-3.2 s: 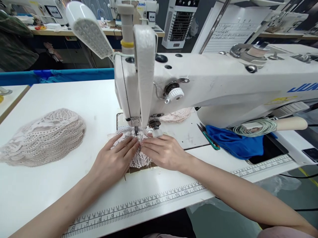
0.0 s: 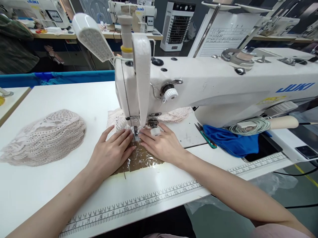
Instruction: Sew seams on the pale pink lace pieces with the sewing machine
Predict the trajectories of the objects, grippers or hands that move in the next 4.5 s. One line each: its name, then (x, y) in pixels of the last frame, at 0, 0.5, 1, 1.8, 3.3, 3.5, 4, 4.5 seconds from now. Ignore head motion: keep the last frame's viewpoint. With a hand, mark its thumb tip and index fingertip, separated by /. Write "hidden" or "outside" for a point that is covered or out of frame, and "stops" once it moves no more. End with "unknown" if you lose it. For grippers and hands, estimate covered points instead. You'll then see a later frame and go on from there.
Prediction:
pale pink lace piece: (122, 122) (114, 134) (125, 184) (150, 178) (150, 179) (151, 179) (152, 180) (155, 165)
left hand: (133, 145)/(134, 134) (137, 162)/(139, 153) (121, 146)/(107, 148) (138, 156)/(135, 152) (130, 156)/(131, 162) (130, 156)/(135, 151) (140, 165)/(138, 171) (137, 160)/(141, 150)
right hand: (141, 141)/(140, 137) (150, 139)/(140, 137) (158, 140)/(149, 148) (141, 152)/(137, 156) (144, 156)/(139, 156) (146, 157)/(141, 160) (142, 161)/(143, 164) (146, 138)/(141, 139)

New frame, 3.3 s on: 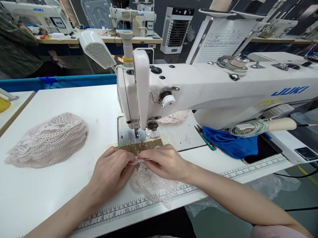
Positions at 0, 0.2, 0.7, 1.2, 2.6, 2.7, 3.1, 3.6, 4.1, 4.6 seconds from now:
pale pink lace piece: (152, 180) (153, 181) (153, 181) (156, 167) (152, 159) (152, 159) (151, 158) (149, 146) (143, 139) (142, 139)
left hand: (131, 158)/(133, 164) (132, 158)/(136, 153) (141, 167)/(140, 173) (139, 162)/(143, 152) (138, 154)/(142, 143) (138, 153)/(142, 142) (137, 152)/(142, 141) (136, 148)/(141, 141) (137, 143)/(140, 148) (140, 158)/(141, 145)
right hand: (145, 158)/(140, 158) (147, 159)/(143, 162) (143, 163)/(144, 166) (147, 140)/(142, 142) (146, 142)/(141, 140) (146, 142)/(143, 141) (146, 140)/(142, 140) (147, 140)/(144, 141) (147, 142)/(143, 143) (148, 146)/(143, 149)

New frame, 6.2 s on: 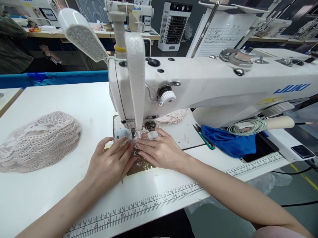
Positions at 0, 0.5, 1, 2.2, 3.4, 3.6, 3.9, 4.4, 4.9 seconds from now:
pale pink lace piece: (139, 136) (143, 133) (144, 131) (126, 138) (121, 135) (120, 136) (119, 135) (128, 141) (119, 135)
left hand: (133, 154)/(136, 146) (134, 152)/(136, 142) (134, 151)/(135, 140) (126, 149)/(125, 133) (133, 156)/(139, 145) (128, 155)/(136, 149) (131, 153)/(134, 144) (135, 137)/(133, 137) (130, 155)/(136, 145)
right hand: (139, 150)/(136, 145) (139, 146)/(136, 141) (139, 146)/(136, 140) (140, 152)/(139, 148) (142, 146)/(138, 141) (143, 142)/(134, 142) (139, 142)/(136, 145) (138, 137)/(138, 137) (142, 148)/(138, 153)

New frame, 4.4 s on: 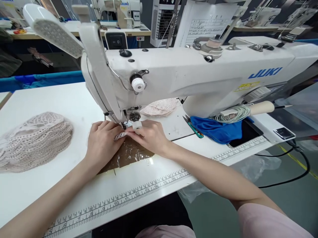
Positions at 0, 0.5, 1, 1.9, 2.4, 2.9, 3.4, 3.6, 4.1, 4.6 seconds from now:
pale pink lace piece: (118, 136) (108, 130) (107, 130) (106, 130) (106, 130) (106, 129) (105, 126) (105, 126) (104, 124) (102, 121)
left hand: (125, 132)/(124, 132) (121, 148)/(126, 139) (121, 147)/(126, 138) (121, 143)/(125, 134) (119, 147)/(128, 138) (118, 146)/(125, 139) (119, 143)/(125, 134) (121, 146)/(126, 136) (120, 142)/(124, 133) (120, 141)/(121, 129)
right hand: (127, 131)/(128, 132) (131, 141)/(128, 146) (131, 141)/(128, 145) (131, 139)/(127, 140) (129, 140)/(126, 139) (137, 137)/(128, 139) (135, 136)/(126, 136) (135, 136)/(126, 136) (135, 134)/(126, 135) (135, 133)/(128, 135)

